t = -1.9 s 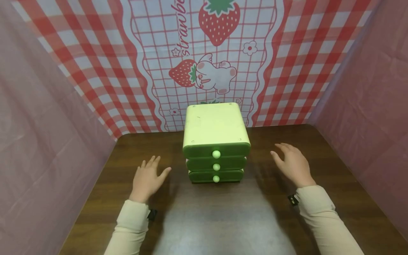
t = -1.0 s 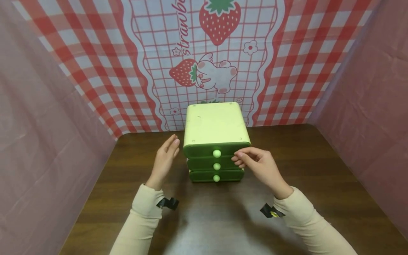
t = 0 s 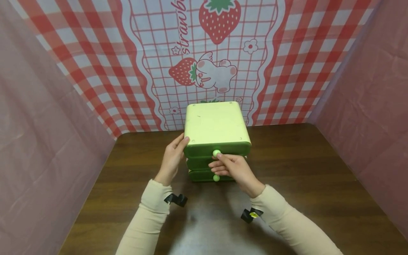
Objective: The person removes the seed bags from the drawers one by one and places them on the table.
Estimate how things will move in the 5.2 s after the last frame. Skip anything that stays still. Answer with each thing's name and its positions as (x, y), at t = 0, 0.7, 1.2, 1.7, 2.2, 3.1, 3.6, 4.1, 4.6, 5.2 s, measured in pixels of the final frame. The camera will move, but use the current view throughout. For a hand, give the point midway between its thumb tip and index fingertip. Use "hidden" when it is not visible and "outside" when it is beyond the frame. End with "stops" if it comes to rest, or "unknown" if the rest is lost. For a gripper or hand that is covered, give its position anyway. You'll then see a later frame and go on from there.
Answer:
green top drawer with round knob: (217, 149) (217, 151) (218, 161) (220, 173) (222, 186) (222, 196) stops
right hand: (218, 156) (218, 155) (219, 165) (221, 177) (223, 191) (223, 202) (227, 204) (242, 208) (262, 179) (238, 153)

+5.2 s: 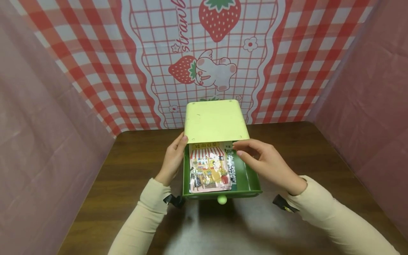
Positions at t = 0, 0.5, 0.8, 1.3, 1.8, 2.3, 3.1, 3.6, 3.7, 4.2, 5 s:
right hand: (238, 150) (223, 155) (220, 160) (220, 163) (218, 162) (220, 156) (225, 151) (227, 153) (226, 155) (223, 170) (228, 161)

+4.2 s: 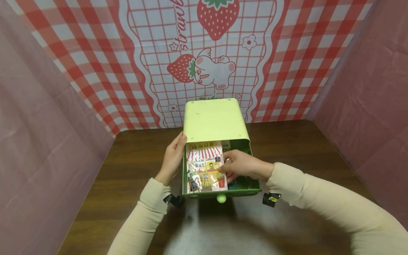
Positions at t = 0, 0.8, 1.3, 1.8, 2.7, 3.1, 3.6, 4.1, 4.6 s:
pink illustrated seed bag: (207, 166) (211, 162) (221, 169) (236, 169) (268, 113) (263, 124) (259, 138) (258, 145) (258, 146)
right hand: (223, 169) (227, 160) (237, 163) (253, 162) (284, 116) (279, 127) (273, 139) (269, 145) (267, 148)

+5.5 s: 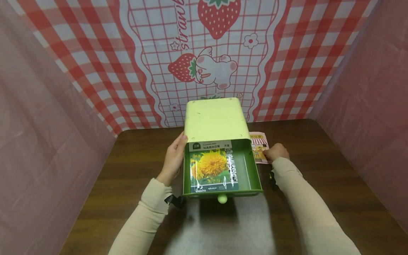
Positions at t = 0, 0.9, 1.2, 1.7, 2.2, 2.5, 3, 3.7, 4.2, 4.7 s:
right hand: (270, 154) (265, 122) (258, 120) (235, 149) (224, 164) (224, 170) (222, 168) (219, 162) (222, 153) (228, 149)

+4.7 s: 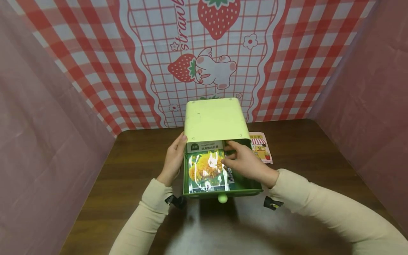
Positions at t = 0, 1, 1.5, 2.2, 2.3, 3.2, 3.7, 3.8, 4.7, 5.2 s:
yellow sunflower seed bag: (207, 166) (208, 166) (211, 164) (218, 165) (220, 167) (255, 129) (282, 110) (284, 112) (285, 138) (282, 145)
right hand: (227, 149) (227, 169) (228, 165) (240, 164) (238, 167) (267, 135) (297, 113) (297, 114) (301, 140) (298, 146)

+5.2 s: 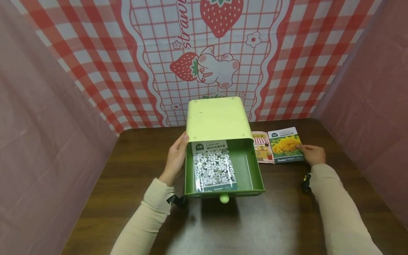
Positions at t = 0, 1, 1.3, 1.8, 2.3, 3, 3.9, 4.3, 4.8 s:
right hand: (302, 146) (297, 150) (297, 150) (297, 144) (290, 120) (256, 128) (225, 167) (225, 169) (221, 167)

